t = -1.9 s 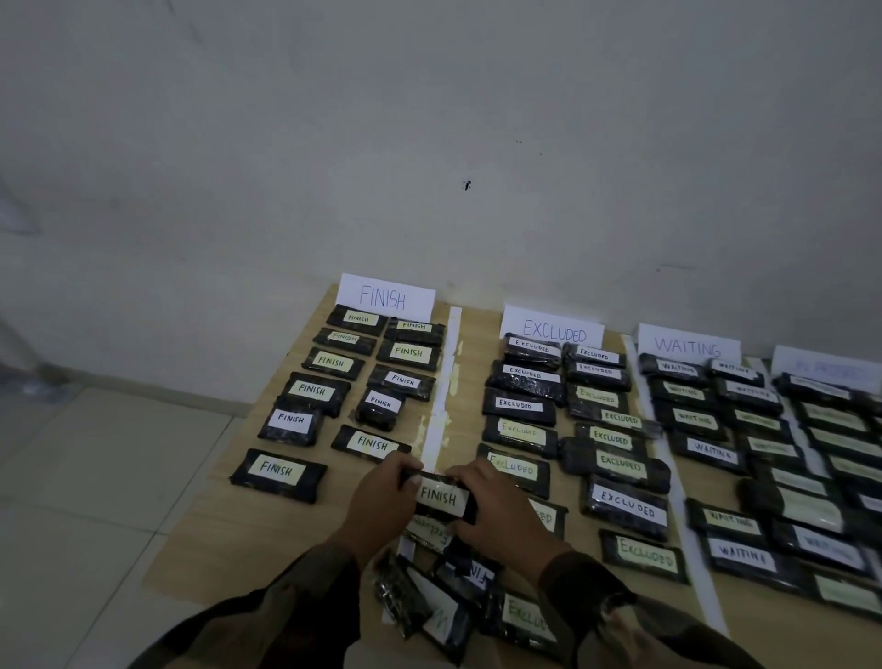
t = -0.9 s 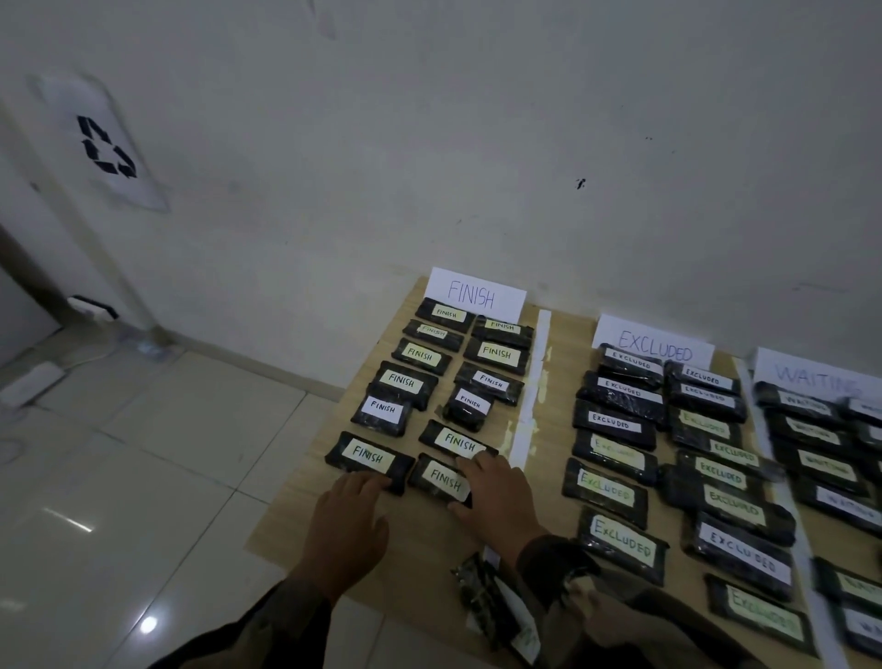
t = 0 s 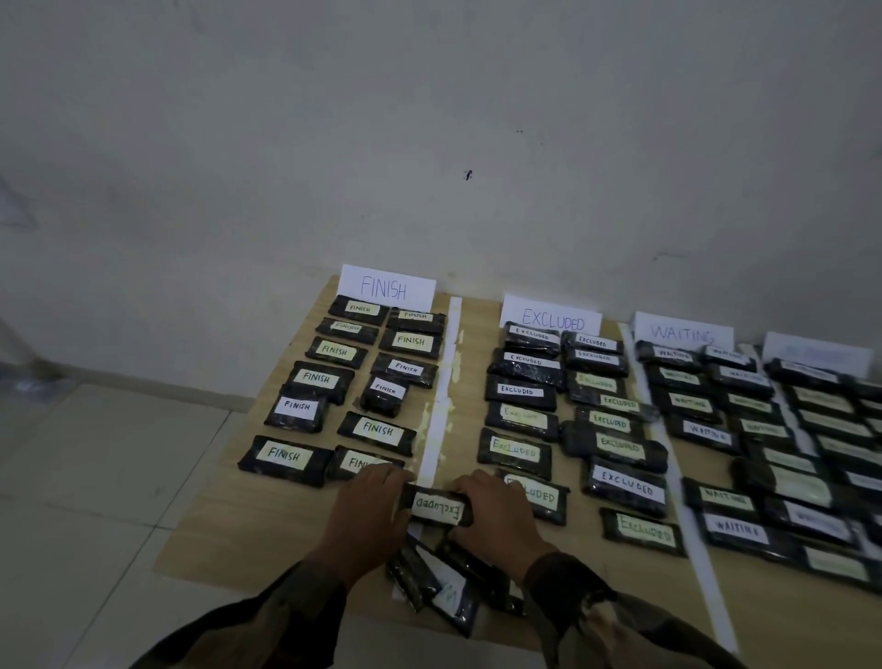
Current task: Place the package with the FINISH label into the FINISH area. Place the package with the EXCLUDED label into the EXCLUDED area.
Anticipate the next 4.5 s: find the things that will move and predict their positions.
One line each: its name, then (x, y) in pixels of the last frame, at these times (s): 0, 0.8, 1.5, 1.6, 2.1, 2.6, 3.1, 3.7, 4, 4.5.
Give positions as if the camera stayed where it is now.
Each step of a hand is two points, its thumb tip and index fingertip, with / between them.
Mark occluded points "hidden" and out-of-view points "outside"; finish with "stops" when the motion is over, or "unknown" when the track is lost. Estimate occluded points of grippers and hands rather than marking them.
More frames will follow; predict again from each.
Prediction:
black package with EXCLUDED label: (437, 508) (469, 476) (558, 524) (578, 537) (643, 570) (653, 566) stops
black package with EXCLUDED label: (511, 597) (511, 597) (511, 597) (511, 597) (511, 597) (511, 597) (520, 590) (539, 541) (530, 537) (535, 529)
left hand: (408, 509)/(412, 478) (474, 483)/(474, 481) (508, 512)/(504, 481) (525, 527)/(521, 495) (595, 550)/(603, 510) (534, 527)/(548, 494) (490, 542)/(500, 513) (474, 534)/(487, 507) (467, 516)/(478, 484) (447, 511)/(456, 478)
right hand: (451, 524)/(450, 483) (462, 516)/(485, 472) (571, 556)/(576, 504) (597, 568)/(596, 516) (682, 599)/(661, 547) (611, 601)/(604, 560) (554, 622)/(543, 564) (563, 571)/(561, 523) (554, 565)/(553, 515) (493, 598)/(496, 552)

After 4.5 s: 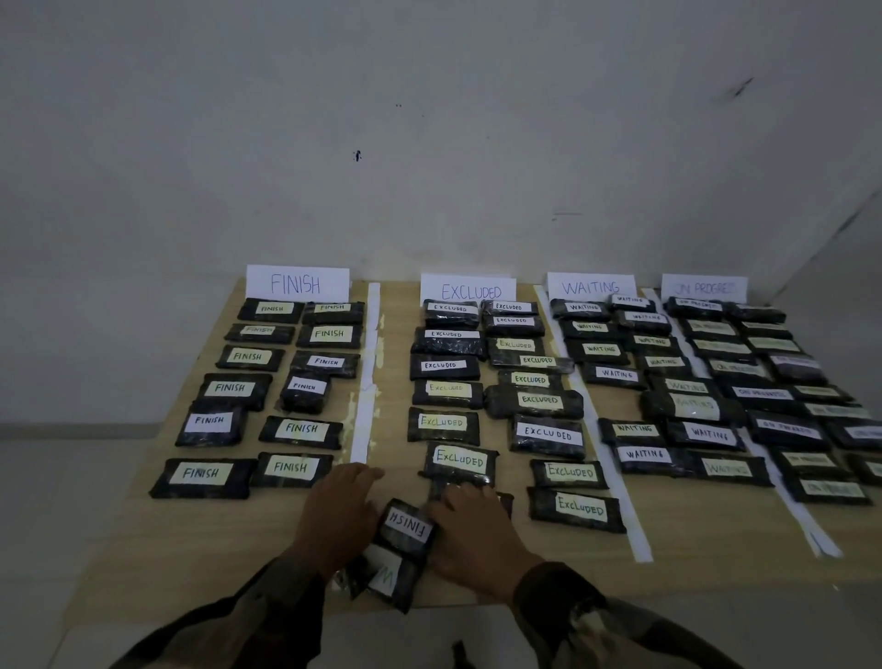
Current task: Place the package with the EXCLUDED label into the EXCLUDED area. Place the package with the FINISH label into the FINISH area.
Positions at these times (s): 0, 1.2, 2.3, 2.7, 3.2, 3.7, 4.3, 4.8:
black package with white FINISH label: (408, 527) (394, 460) (366, 469) (299, 499) (252, 519) stops
small shiny package with FINISH label: (354, 575) (354, 575) (354, 575) (354, 575) (354, 575) (354, 575) (334, 559) (347, 530)
left hand: (377, 495)/(383, 461) (399, 489)/(389, 467) (331, 482)/(325, 451) (269, 569)/(257, 524) (220, 562)/(206, 520) (240, 574)/(232, 526) (310, 564)/(310, 521) (333, 517)/(335, 497)
right hand: (430, 566)/(431, 523) (392, 456)/(399, 438) (369, 487)/(371, 446) (305, 519)/(307, 476) (261, 542)/(267, 500) (271, 511)/(274, 491) (327, 593)/(348, 536) (367, 502)/(360, 511)

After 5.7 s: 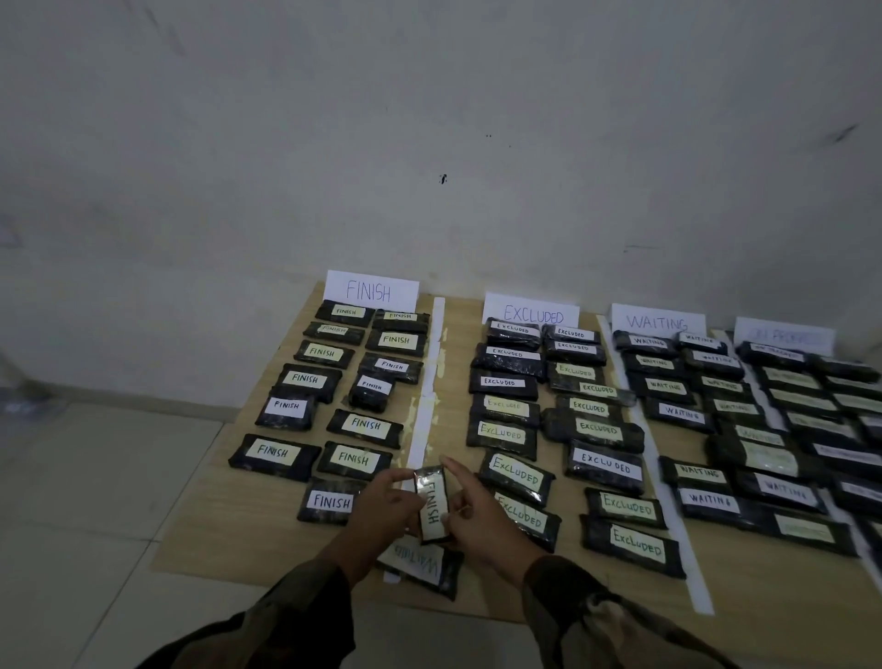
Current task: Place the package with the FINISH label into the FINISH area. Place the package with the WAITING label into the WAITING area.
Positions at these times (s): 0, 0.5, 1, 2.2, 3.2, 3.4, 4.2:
small shiny package with FINISH label: (431, 503) (390, 495) (298, 510) (258, 501) stops
black package with WAITING label: (419, 561) (419, 561) (419, 561) (419, 561) (424, 546) (422, 529) (492, 534)
left hand: (422, 499)/(416, 481) (366, 502)/(358, 484) (269, 575)/(254, 530) (303, 584)/(293, 529) (419, 547)/(420, 510) (422, 530)/(417, 517) (442, 517)/(433, 480)
right hand: (443, 514)/(439, 456) (384, 510)/(393, 473) (300, 526)/(304, 480) (322, 491)/(321, 482) (437, 553)/(427, 518) (425, 523)/(440, 469) (490, 562)/(499, 507)

